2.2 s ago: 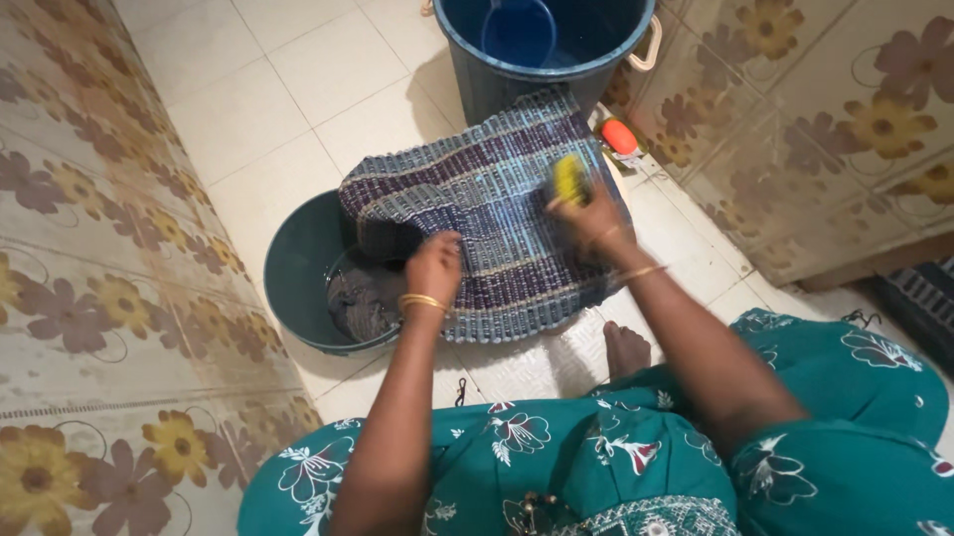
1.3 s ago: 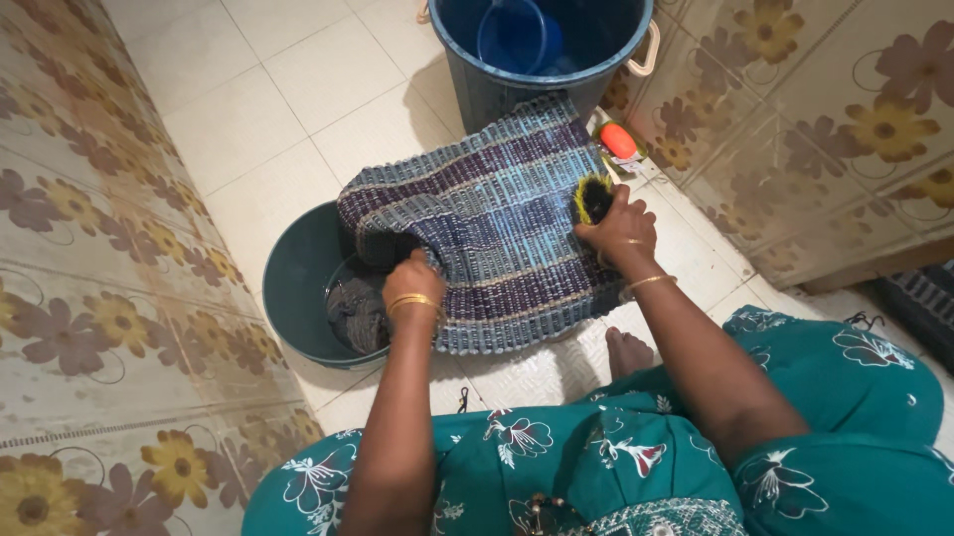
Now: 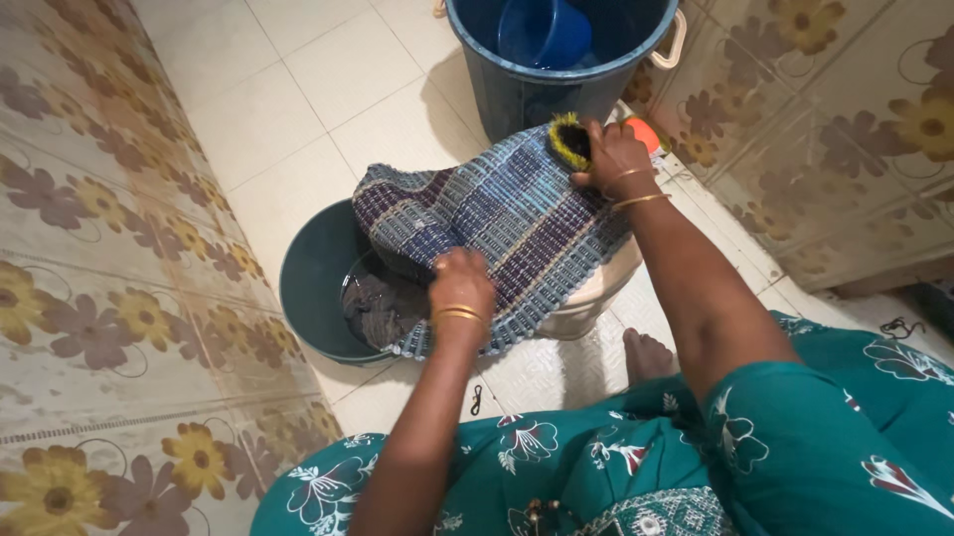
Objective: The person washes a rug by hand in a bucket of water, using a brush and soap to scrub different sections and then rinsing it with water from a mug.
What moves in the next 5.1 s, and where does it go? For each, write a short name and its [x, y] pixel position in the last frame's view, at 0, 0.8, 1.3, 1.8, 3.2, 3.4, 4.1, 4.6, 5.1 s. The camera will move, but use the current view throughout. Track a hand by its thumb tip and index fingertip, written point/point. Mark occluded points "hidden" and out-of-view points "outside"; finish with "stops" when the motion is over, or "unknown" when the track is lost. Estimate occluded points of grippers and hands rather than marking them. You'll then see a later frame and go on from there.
blue scrub brush with yellow bristles: [574, 144] [573, 199] [518, 246] [579, 172] [665, 235] [661, 260] stops
left hand: [493, 280]/[474, 258] [522, 296]/[483, 258] [516, 296]/[481, 258] [518, 297]/[482, 257] [509, 296]/[474, 257] [509, 295]/[475, 255] [520, 296]/[485, 262] stops
right hand: [575, 183]/[591, 121] [576, 236]/[575, 188] [530, 284]/[515, 231] [585, 211]/[582, 160] [661, 260]/[660, 263] [685, 244]/[691, 246] [517, 272]/[511, 224] [518, 210]/[523, 160] [550, 164]/[563, 120]

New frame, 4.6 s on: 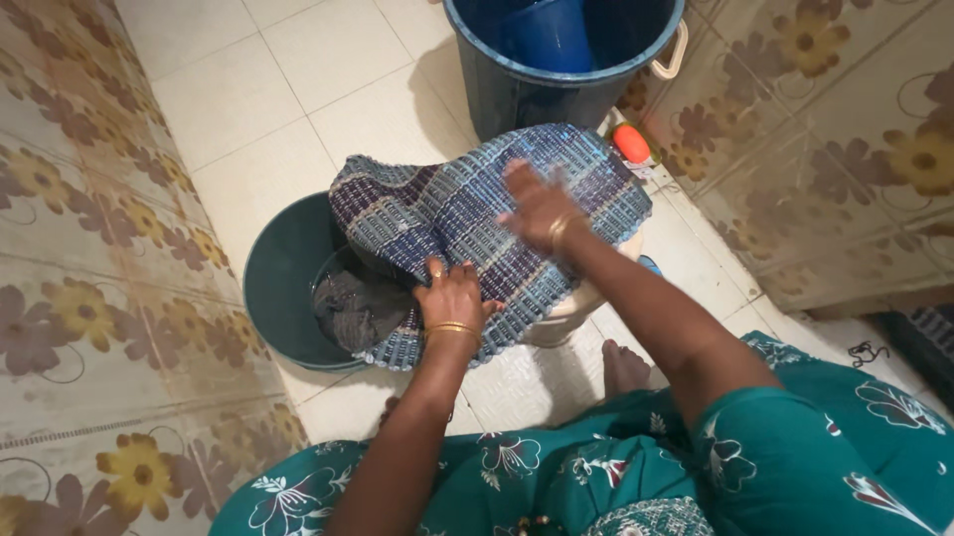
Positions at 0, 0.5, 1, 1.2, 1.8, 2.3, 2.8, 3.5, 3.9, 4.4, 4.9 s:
right hand: [500, 217]/[508, 166] [535, 173]/[552, 128] [548, 168]/[570, 125] [465, 260]/[445, 224] [549, 286]/[537, 245] [564, 234]/[570, 191] [570, 197]/[581, 153] [461, 262]/[439, 233] [492, 171]/[493, 133] [567, 172]/[574, 133] [607, 215]/[598, 175]

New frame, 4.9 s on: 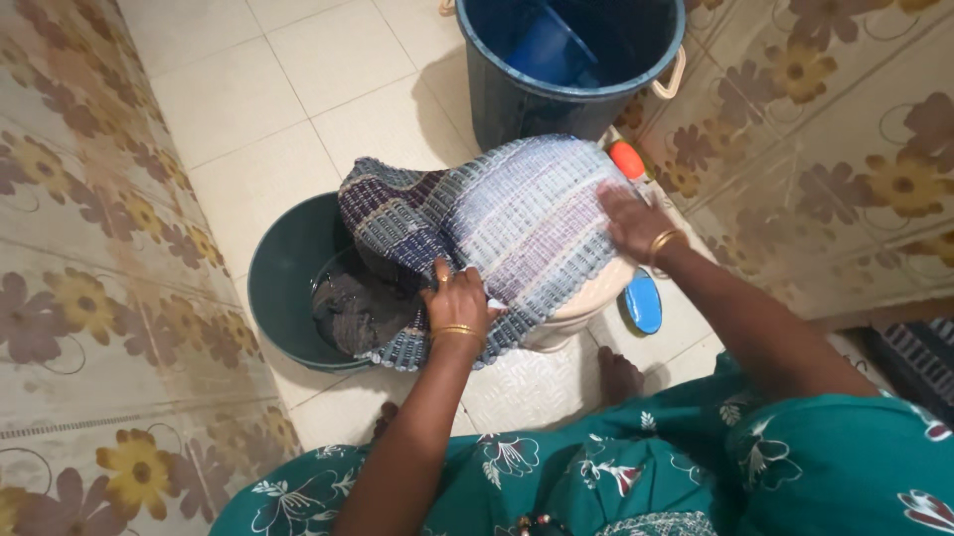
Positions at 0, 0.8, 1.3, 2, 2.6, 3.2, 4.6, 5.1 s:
blue and purple striped woven rug: [487, 237] [491, 235] [495, 234] [490, 230] [499, 233] [511, 248] stops
blue plastic mug: [555, 46] [555, 46] [555, 46] [547, 28] outside [470, 225] [439, 182] [402, 188]
left hand: [505, 312]/[470, 280] [500, 312]/[473, 277] [499, 311]/[474, 277] [494, 306]/[473, 273] [501, 300]/[472, 275] [433, 207]/[437, 193] [386, 186]/[369, 154] [344, 192]/[327, 161]
right hand: [604, 222]/[596, 183] [574, 207]/[583, 169] [567, 199]/[557, 185] [565, 53]/[586, 46] outside [501, 237]/[505, 223] [507, 230]/[503, 206] [501, 171]/[505, 134]

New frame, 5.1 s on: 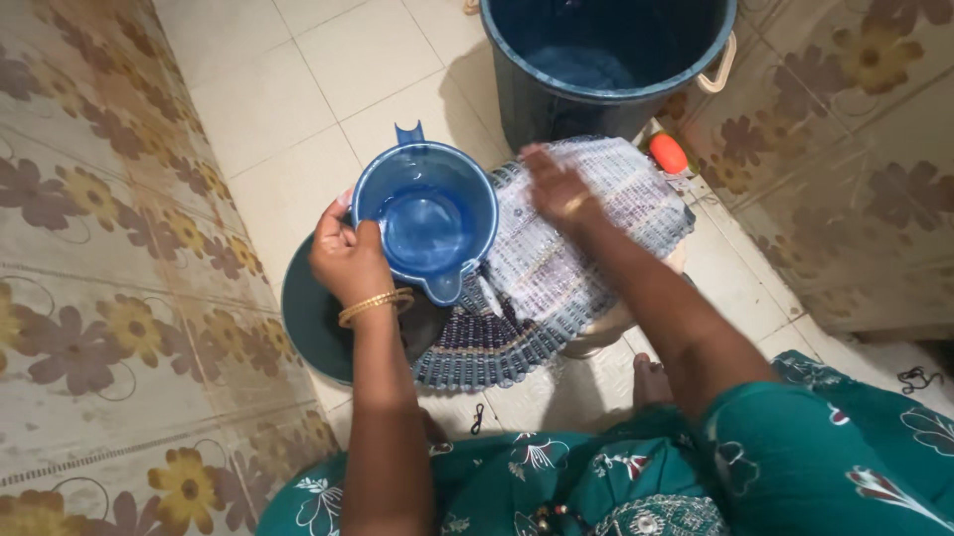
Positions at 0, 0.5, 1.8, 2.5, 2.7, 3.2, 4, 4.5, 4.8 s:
blue plastic mug: [425, 216] [422, 219] [432, 224] [429, 221] [428, 229] [429, 237] [435, 240] [439, 250] [442, 250]
left hand: [368, 223]/[351, 194] [364, 225]/[347, 196] [371, 226]/[359, 194] [368, 222]/[355, 192] [366, 228]/[354, 199] [367, 234]/[354, 207] [374, 234]/[360, 206] [377, 243]/[368, 214] [383, 239]/[374, 211]
right hand: [524, 187]/[527, 147] [602, 198]/[613, 152] [613, 205]/[641, 159] [599, 158]/[609, 129] [648, 214]/[654, 174] [664, 289]/[649, 260] [633, 215]/[618, 191] [578, 232]/[607, 193] [512, 268]/[512, 217]

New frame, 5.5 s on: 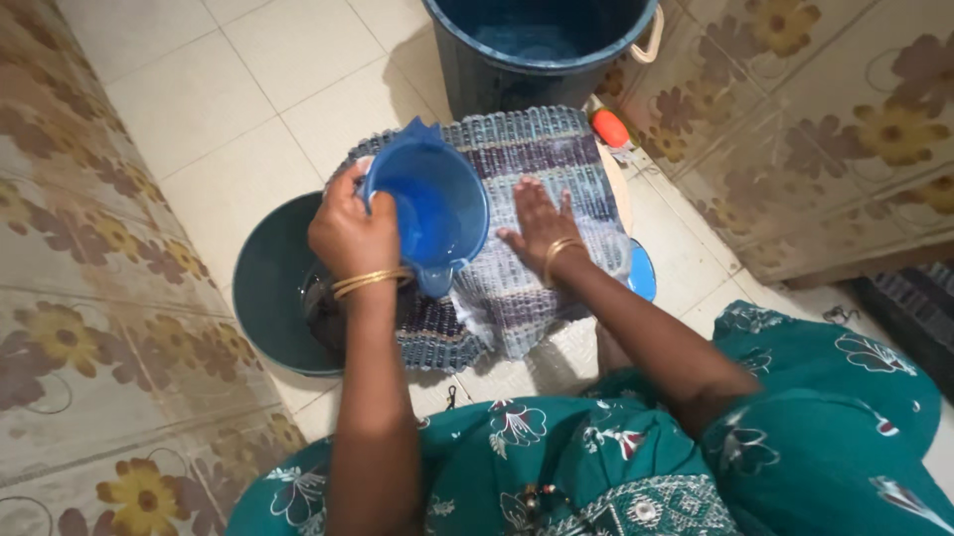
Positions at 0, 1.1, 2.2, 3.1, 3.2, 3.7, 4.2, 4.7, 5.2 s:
blue plastic mug: [425, 205] [477, 153] [357, 215] [373, 207] [375, 208] [381, 203] [343, 227] [347, 228] [352, 229]
left hand: [373, 190]/[360, 165] [425, 154]/[411, 121] [298, 227]/[274, 195] [313, 215]/[293, 181] [314, 215]/[294, 182] [316, 210]/[294, 178] [282, 239]/[258, 208] [286, 237]/[265, 208] [293, 234]/[271, 205]
right hand: [498, 231]/[513, 185] [533, 195]/[554, 153] [528, 122]/[551, 101] [481, 198]/[471, 157] [534, 157]/[547, 119] [477, 265]/[460, 233] [429, 212]/[417, 183] [431, 175]/[435, 166] [448, 184]/[445, 161]

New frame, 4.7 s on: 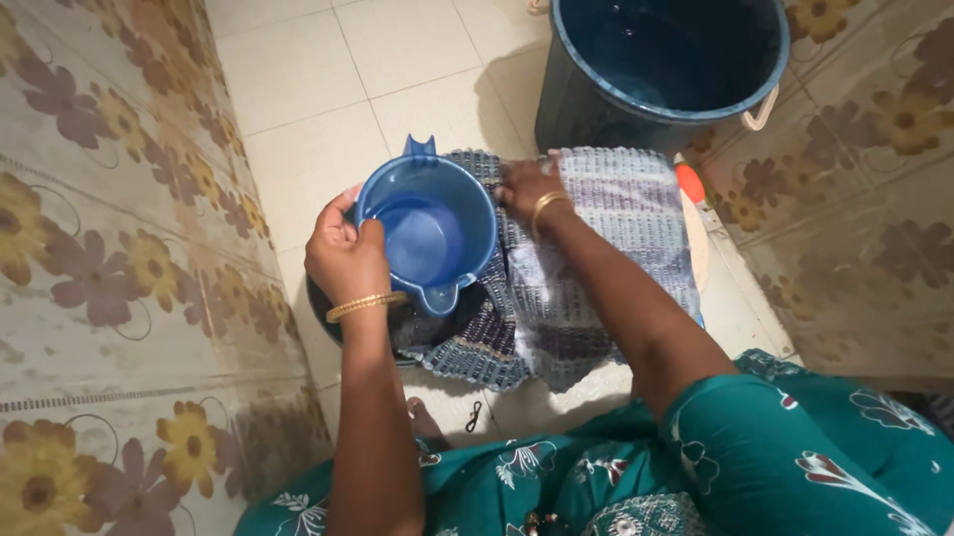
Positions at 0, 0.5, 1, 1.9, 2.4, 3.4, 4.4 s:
blue and purple striped woven rug: [544, 264] [544, 264] [544, 264] [539, 261] [530, 259] [501, 271] [595, 238]
blue plastic mug: [426, 226] [432, 228] [428, 228] [450, 224] [424, 236] [411, 240] [411, 233]
left hand: [369, 222]/[357, 190] [377, 221]/[364, 188] [371, 223]/[359, 192] [387, 216]/[375, 185] [359, 229]/[347, 196] [350, 235]/[336, 200] [344, 229]/[331, 195]
right hand: [503, 191]/[507, 182] [517, 203]/[517, 180] [569, 176]/[580, 143] [630, 261]/[663, 233] [610, 264]/[641, 238] [528, 266]/[551, 234] [682, 92]/[670, 67]

